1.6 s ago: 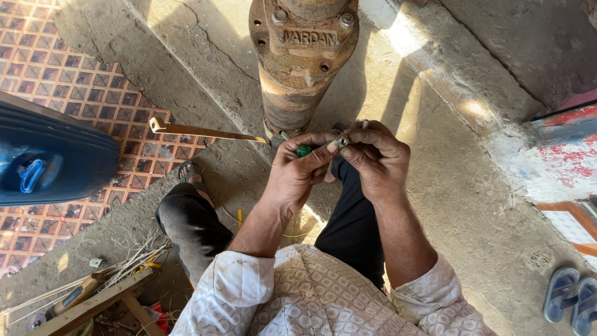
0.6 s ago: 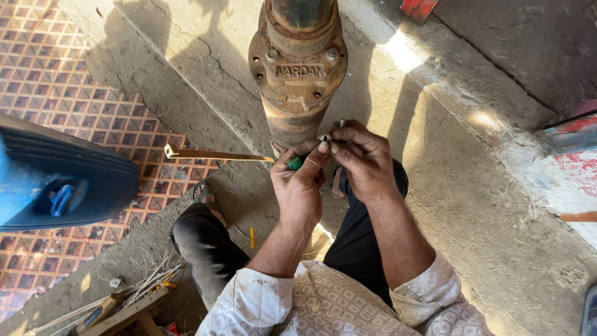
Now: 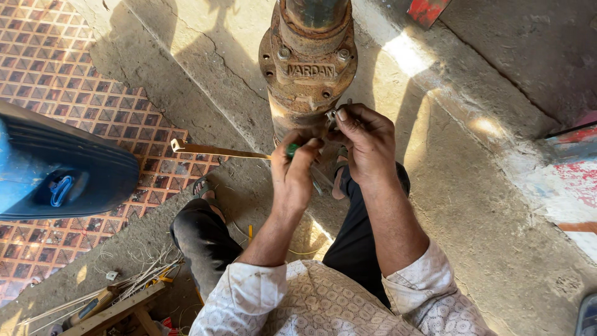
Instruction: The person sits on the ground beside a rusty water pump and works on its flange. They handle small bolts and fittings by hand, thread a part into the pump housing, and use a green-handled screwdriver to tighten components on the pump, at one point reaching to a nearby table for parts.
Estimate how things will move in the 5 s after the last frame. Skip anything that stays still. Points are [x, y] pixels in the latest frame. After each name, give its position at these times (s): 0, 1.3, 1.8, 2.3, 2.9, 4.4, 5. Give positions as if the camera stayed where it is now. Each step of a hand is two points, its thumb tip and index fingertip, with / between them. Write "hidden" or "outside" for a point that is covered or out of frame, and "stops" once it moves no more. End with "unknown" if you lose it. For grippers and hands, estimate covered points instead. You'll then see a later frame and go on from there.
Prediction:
green-handled screwdriver: [293, 150] [273, 162] [260, 165] [257, 158] [281, 149] [285, 117] [272, 127]
metal bolt: [349, 103] [347, 97] [347, 97] [346, 97] [345, 97] [365, 96] [363, 93]
left hand: [311, 140]/[324, 133] [296, 152]/[290, 134] [281, 161]/[271, 134] [278, 162]/[271, 153] [286, 161]/[299, 154] [302, 129]/[301, 116] [292, 121]/[300, 117]
right hand: [344, 115]/[341, 114] [341, 109]/[338, 107] [342, 109]/[337, 107] [341, 108]/[338, 107] [340, 109]/[335, 107] [319, 111]/[344, 88] [318, 115]/[340, 88]

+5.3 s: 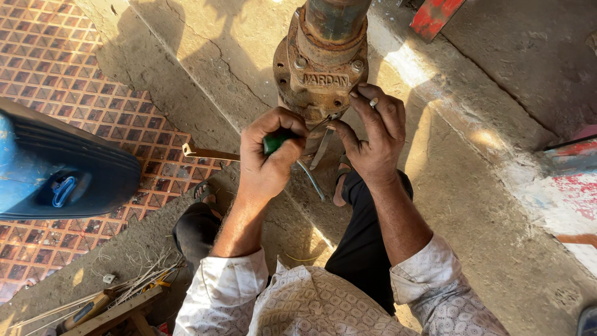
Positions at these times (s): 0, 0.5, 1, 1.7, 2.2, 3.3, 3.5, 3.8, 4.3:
green-handled screwdriver: [282, 140] [291, 154] [297, 168] [304, 171] [309, 175] [312, 167] [314, 166] [316, 167] [319, 165]
metal bolt: [373, 103] [373, 103] [372, 98] [376, 95] [402, 91] [371, 104] [369, 100] [362, 96] [349, 97]
left hand: [294, 141]/[303, 136] [300, 157]/[300, 149] [324, 142]/[321, 135] [329, 137]/[322, 136] [333, 131]/[325, 138] [339, 129]/[328, 134] [339, 128]/[327, 132] [337, 132]/[327, 133] [340, 128]/[329, 132]
right hand: [327, 123]/[350, 96] [326, 124]/[352, 95] [329, 123]/[352, 98] [356, 111]/[357, 100] [377, 112]/[375, 97] [362, 103]/[382, 92] [360, 100]/[380, 99] [349, 100]/[368, 99] [354, 95]/[366, 93]

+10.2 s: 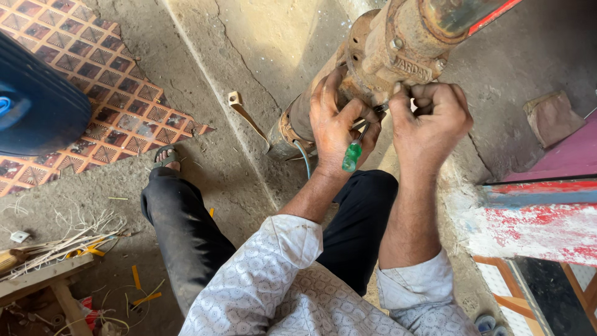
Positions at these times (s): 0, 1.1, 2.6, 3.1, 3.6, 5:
left hand: [372, 121]/[367, 118] [370, 125]/[367, 120] [371, 118]/[365, 117] [375, 119]/[368, 118] [374, 120]/[372, 117] [382, 131]/[380, 121]
right hand: [402, 86]/[415, 96] [398, 90]/[412, 102] [411, 94]/[399, 82] [421, 87]/[403, 78] [416, 90]/[410, 84] [415, 89]/[407, 79]

